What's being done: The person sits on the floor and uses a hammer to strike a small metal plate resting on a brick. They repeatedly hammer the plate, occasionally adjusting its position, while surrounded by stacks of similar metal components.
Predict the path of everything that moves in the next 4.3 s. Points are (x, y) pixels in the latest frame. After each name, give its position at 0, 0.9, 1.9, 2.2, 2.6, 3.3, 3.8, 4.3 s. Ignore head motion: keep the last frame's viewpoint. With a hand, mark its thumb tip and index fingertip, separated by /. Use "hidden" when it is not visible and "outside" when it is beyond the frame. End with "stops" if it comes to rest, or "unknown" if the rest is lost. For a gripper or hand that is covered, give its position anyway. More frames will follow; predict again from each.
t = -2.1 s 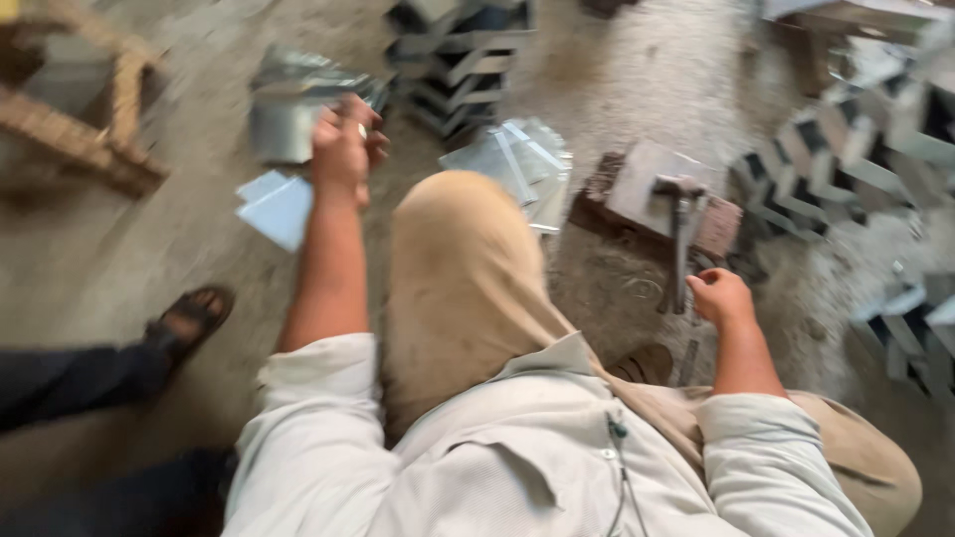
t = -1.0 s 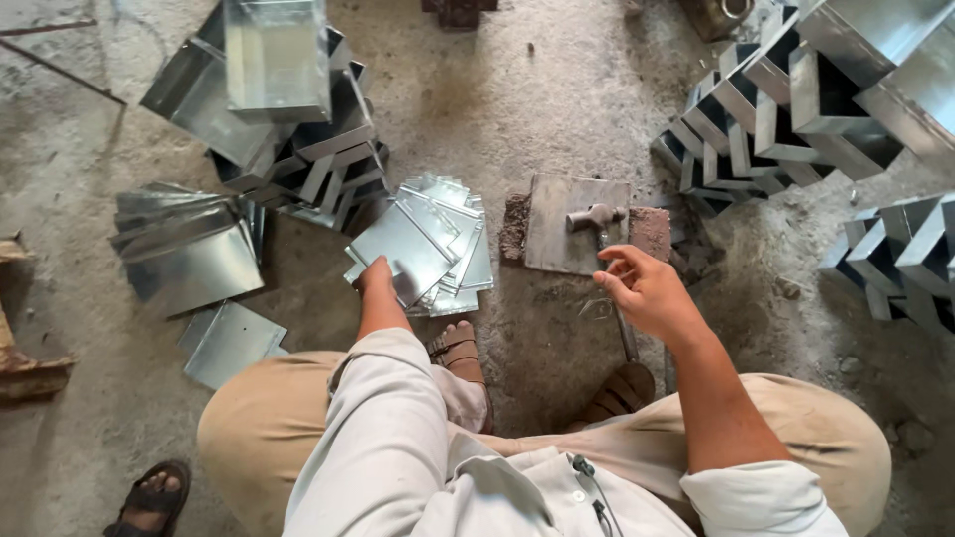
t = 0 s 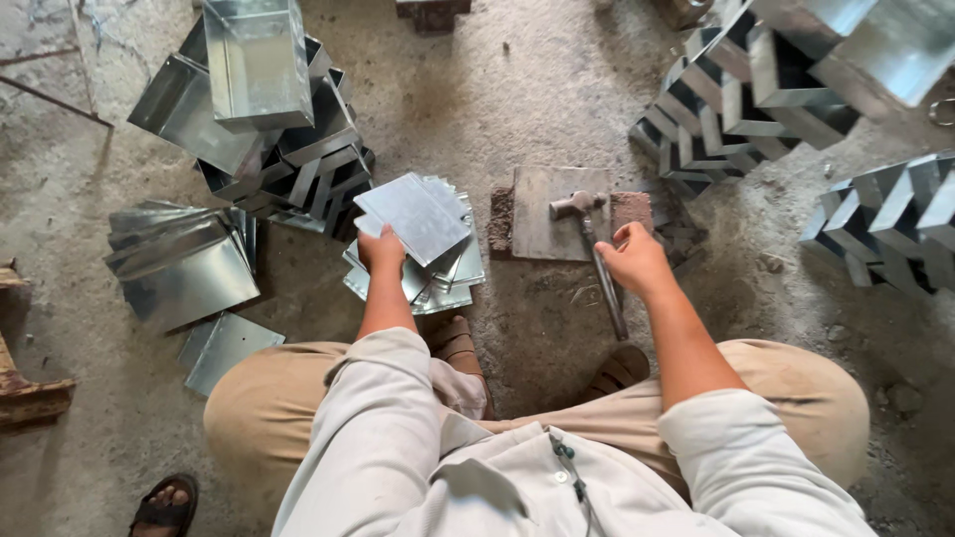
ball-peen hammer: (595, 251) (598, 259) (584, 273) (592, 254) (670, 283) (654, 269) (695, 241) (675, 236)
flat metal plate with tabs: (413, 218) (491, 217) (486, 202) (486, 206) (494, 211) (496, 204) stops
left hand: (389, 226)/(373, 225) (463, 231)/(454, 219) (440, 215)/(420, 203) (463, 212)/(419, 212) (467, 218)/(429, 216) (468, 210)/(429, 210) stops
right hand: (599, 247)/(621, 237) (591, 281)/(590, 287) (581, 290)/(577, 301) (593, 296)/(604, 293) (611, 287)/(616, 285) (630, 275)/(621, 253) (660, 271)/(640, 252) (658, 275)/(631, 256)

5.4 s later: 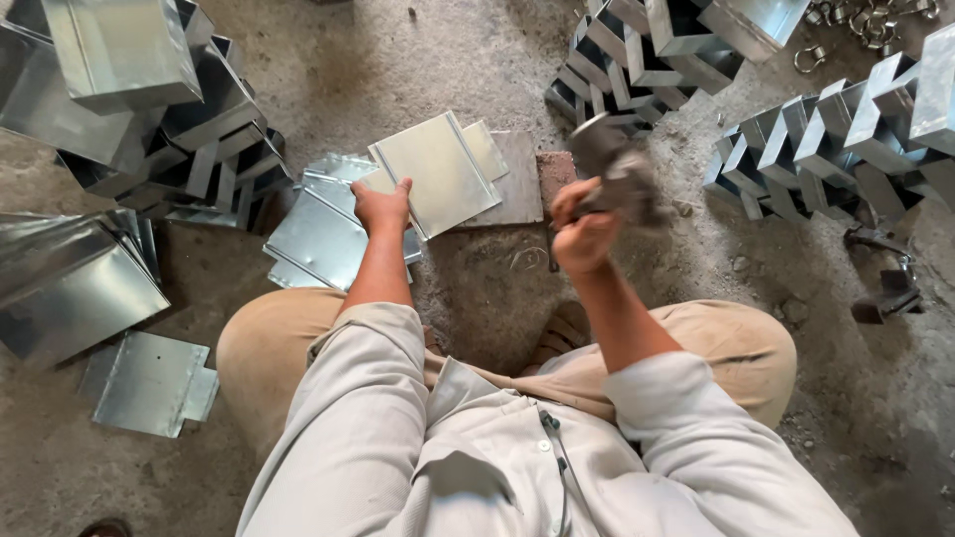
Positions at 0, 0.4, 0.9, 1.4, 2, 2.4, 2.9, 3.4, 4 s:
ball-peen hammer: (606, 191) (593, 141) (565, 154) (570, 150) (578, 149) (517, 207) stops
right hand: (600, 214)/(565, 209) (593, 193)/(569, 206) (569, 203)/(555, 217) (578, 197)/(557, 213) (572, 197)/(565, 210) (524, 213)/(533, 240) (515, 213)/(529, 234) (527, 218)/(537, 228) (515, 219)/(533, 234)

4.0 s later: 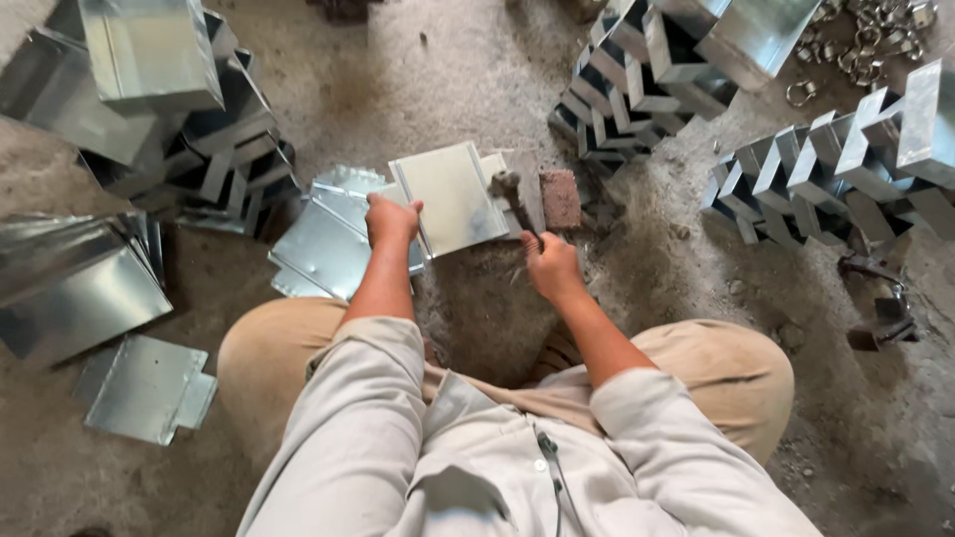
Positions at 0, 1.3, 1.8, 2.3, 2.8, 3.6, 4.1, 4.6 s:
ball-peen hammer: (522, 216) (602, 143) (585, 145) (546, 157) (516, 199) (642, 179) (627, 157) (580, 138)
right hand: (521, 229)/(538, 245) (589, 209)/(575, 212) (576, 198)/(571, 216) (545, 204)/(547, 216) (530, 214)/(535, 227) (599, 217)/(587, 211) (588, 199)/(580, 212) (561, 197)/(563, 210)

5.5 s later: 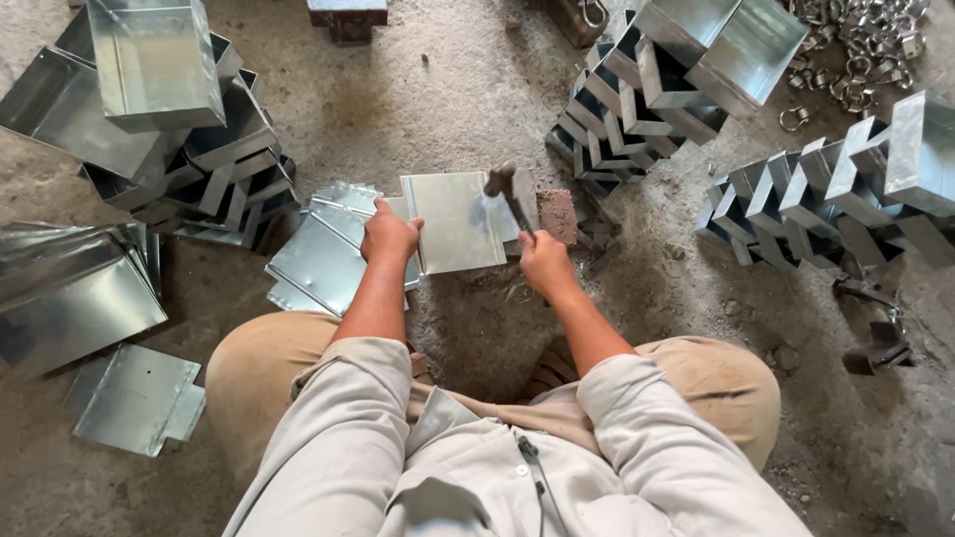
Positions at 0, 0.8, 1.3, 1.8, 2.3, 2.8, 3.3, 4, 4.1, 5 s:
ball-peen hammer: (518, 213) (572, 142) (569, 140) (539, 172) (519, 199) (515, 205) (518, 206) (591, 201) (627, 169) (636, 197)
flat metal plate with tabs: (454, 221) (454, 226) (454, 225) (454, 224) (454, 230) (453, 228) (452, 235) (485, 171) (490, 174) (456, 212)
left hand: (422, 223)/(376, 198) (421, 221)/(375, 195) (422, 222)/(374, 194) (422, 224)/(375, 197) (422, 226)/(375, 196) (421, 228)/(374, 198) (422, 229)/(374, 199) (442, 190)/(437, 191) (447, 207)/(441, 197) (432, 228)/(384, 229)
right hand: (523, 232)/(533, 240) (558, 196)/(562, 212) (558, 193)/(562, 211) (536, 201)/(547, 211) (526, 219)/(538, 219) (523, 229)/(537, 226) (527, 233)/(538, 231) (585, 220)/(582, 240) (609, 206)/(607, 223) (623, 228)/(614, 230)

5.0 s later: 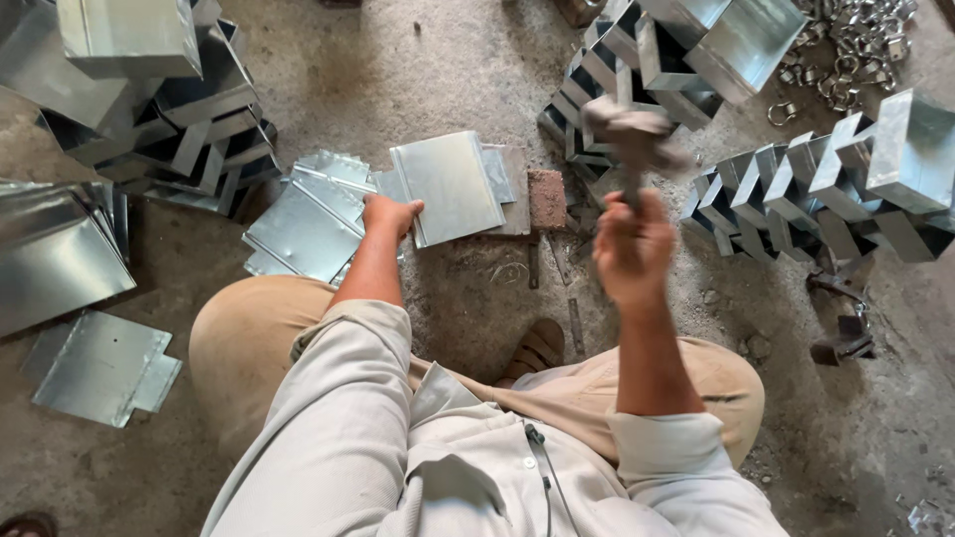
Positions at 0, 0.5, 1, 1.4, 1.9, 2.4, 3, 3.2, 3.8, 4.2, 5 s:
ball-peen hammer: (633, 172) (532, 206) (516, 223) (593, 225) (657, 219) (685, 202) (686, 223) (517, 215) (521, 208) (595, 211) (559, 169)
flat metal plate with tabs: (446, 188) (434, 175) (432, 174) (436, 183) (440, 188) (442, 187) (443, 190) (443, 187) (444, 190) (446, 193) (452, 195)
left hand: (421, 202)/(372, 201) (410, 198)/(346, 194) (409, 202)/(347, 198) (411, 204)/(349, 198) (414, 210)/(351, 199) (417, 212)/(355, 199) (414, 211)/(354, 198) (416, 213)/(356, 200) (415, 212)/(359, 198) (423, 220)/(381, 166) (422, 223)/(408, 182)
right hand: (619, 202)/(609, 205) (530, 217)/(539, 228) (515, 230)/(527, 235) (576, 239)/(573, 237) (630, 244)/(608, 219) (656, 239)/(630, 214) (650, 243)/(627, 215) (518, 222)/(528, 227) (527, 216)/(532, 223) (557, 215)/(555, 209) (550, 202)/(553, 216)

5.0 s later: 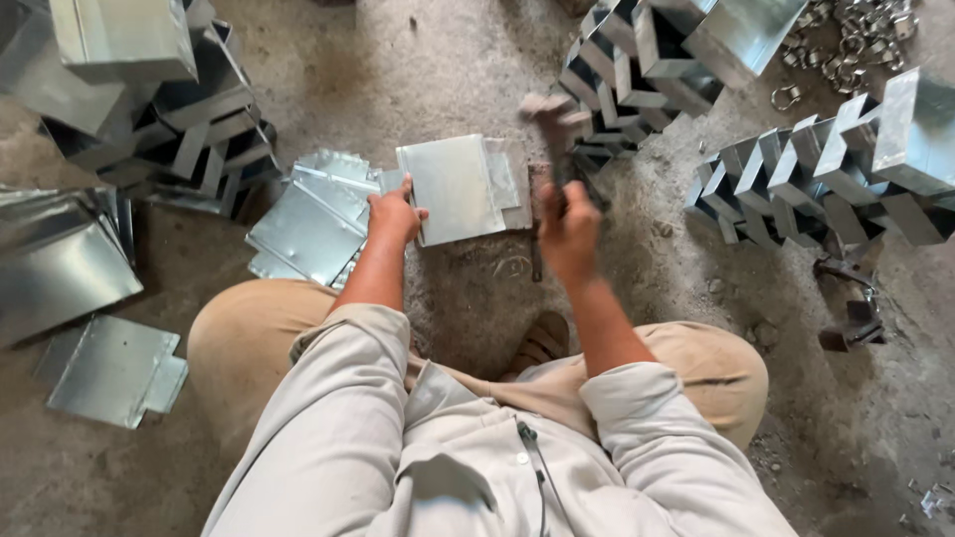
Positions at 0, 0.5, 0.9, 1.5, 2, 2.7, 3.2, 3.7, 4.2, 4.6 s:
ball-peen hammer: (558, 161) (527, 185) (566, 197) (513, 202) (532, 193) (522, 173) (518, 177) (506, 185) (507, 171) (512, 149)
right hand: (549, 195)/(553, 208) (528, 207)/(536, 211) (538, 213)/(543, 211) (516, 215)/(531, 219) (524, 210)/(534, 212) (529, 203)/(538, 194) (519, 217)/(533, 203) (524, 219)/(527, 209) (518, 207)/(525, 193) (513, 192)/(525, 178)

